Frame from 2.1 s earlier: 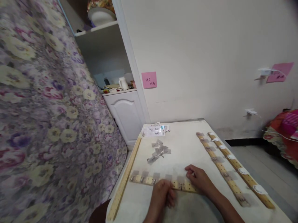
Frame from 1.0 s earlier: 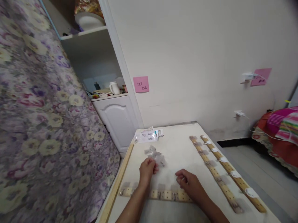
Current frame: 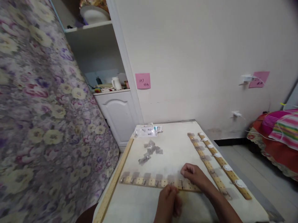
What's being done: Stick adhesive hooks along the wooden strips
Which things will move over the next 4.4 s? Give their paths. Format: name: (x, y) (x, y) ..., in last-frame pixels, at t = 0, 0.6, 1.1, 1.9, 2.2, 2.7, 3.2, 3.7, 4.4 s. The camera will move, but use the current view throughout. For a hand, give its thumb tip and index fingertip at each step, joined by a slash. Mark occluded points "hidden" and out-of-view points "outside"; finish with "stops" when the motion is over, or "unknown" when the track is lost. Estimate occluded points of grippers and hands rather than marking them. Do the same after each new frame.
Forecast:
clear adhesive hook: (179, 180) (184, 184) stops
left hand: (177, 188)/(179, 192) (186, 191)/(186, 194) (186, 191)/(187, 193) (187, 192)/(187, 193) (187, 192)/(187, 193) (187, 192)/(188, 193) (187, 192)/(188, 193) (187, 193)/(189, 194) (154, 164)/(155, 165)
right hand: (182, 172)/(184, 175) (185, 177)/(184, 178) (186, 177)/(184, 178) (189, 185)/(184, 178) (190, 186)/(184, 178) (191, 186)/(186, 180) (190, 185)/(185, 179) (191, 185)/(185, 179) (191, 169)/(189, 167)

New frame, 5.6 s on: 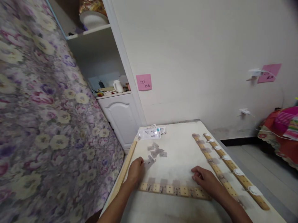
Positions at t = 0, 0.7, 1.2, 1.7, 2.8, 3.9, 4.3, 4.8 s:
clear adhesive hook: (149, 162) (168, 167) (190, 175) (194, 179) (202, 188) (209, 190) stops
left hand: (142, 164)/(144, 166) (162, 167)/(163, 170) (182, 176)/(186, 178) (190, 180)/(195, 181) (201, 204)/(198, 200) (212, 201)/(214, 201) stops
right hand: (195, 177)/(192, 174) (197, 170)/(195, 168) (195, 169)/(196, 178) (196, 178)/(193, 177) (202, 179)/(200, 180) (208, 184)/(201, 181) (209, 185)/(200, 180) (210, 186)/(200, 180)

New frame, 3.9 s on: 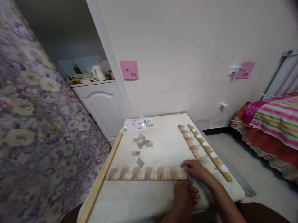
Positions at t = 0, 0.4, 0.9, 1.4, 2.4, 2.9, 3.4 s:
right hand: (187, 169)/(181, 167) (188, 170)/(181, 166) (189, 170)/(181, 167) (191, 173)/(181, 167) (193, 177)/(182, 168) (194, 178)/(182, 168) (190, 164)/(187, 161)

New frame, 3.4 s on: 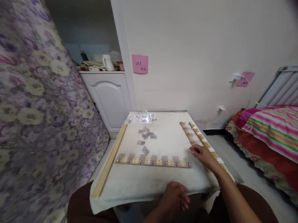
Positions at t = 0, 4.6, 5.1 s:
right hand: (193, 153)/(189, 150) (166, 160)/(166, 159) (165, 166)/(165, 165)

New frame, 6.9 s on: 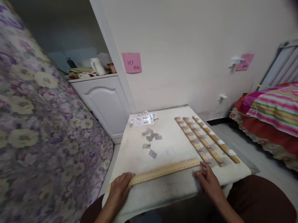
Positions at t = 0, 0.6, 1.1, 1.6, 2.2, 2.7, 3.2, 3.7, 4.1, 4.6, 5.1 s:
perforated wooden strip: (157, 173) (158, 174) (160, 175) (163, 176) (167, 179) stops
clear adhesive hook: (153, 154) (153, 154) (153, 154) (153, 154) (152, 156) (145, 160) (128, 185) (129, 188) (130, 185) (133, 184) (130, 189)
left hand: (133, 185)/(135, 177) (135, 184)/(137, 176) (135, 186)/(138, 177) (132, 190)/(136, 178) (110, 191)/(112, 184) (102, 195)/(104, 190) (114, 191)/(123, 189) (123, 192)/(127, 192) (125, 192)/(129, 190) (123, 200)/(127, 196) (122, 194)/(126, 192)
right hand: (197, 171)/(199, 164) (199, 173)/(202, 166) (201, 174)/(202, 168) (201, 177)/(203, 168) (156, 156)/(156, 155) (150, 159)/(150, 161) (136, 185)/(131, 189) (135, 185)/(134, 186) (132, 185)/(130, 184) (136, 176)/(136, 177) (133, 180)/(133, 179)

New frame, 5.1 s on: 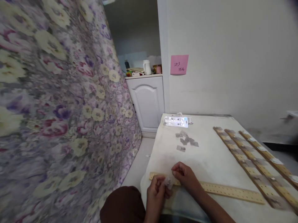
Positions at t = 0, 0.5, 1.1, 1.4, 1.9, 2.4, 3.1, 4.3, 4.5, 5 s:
clear adhesive hook: (169, 180) (154, 180) (152, 179) (152, 179) (152, 178) (153, 177) (153, 177) (154, 173) stops
clear adhesive hook: (181, 149) (181, 149) (181, 149) (181, 149) (181, 149) (181, 149) (181, 149) (181, 148) (181, 152) (174, 181)
left hand: (165, 181)/(166, 181) (153, 182)/(152, 187) (150, 180)/(151, 187) (150, 180)/(152, 186) stops
right hand: (174, 173)/(173, 172) (158, 171)/(156, 171) (156, 170)/(155, 171) (156, 172)/(155, 172) (157, 177)/(156, 170) (156, 176)/(155, 170) (156, 177)/(156, 170) (185, 151)/(184, 152) (185, 155)/(185, 156) (183, 184)/(182, 183)

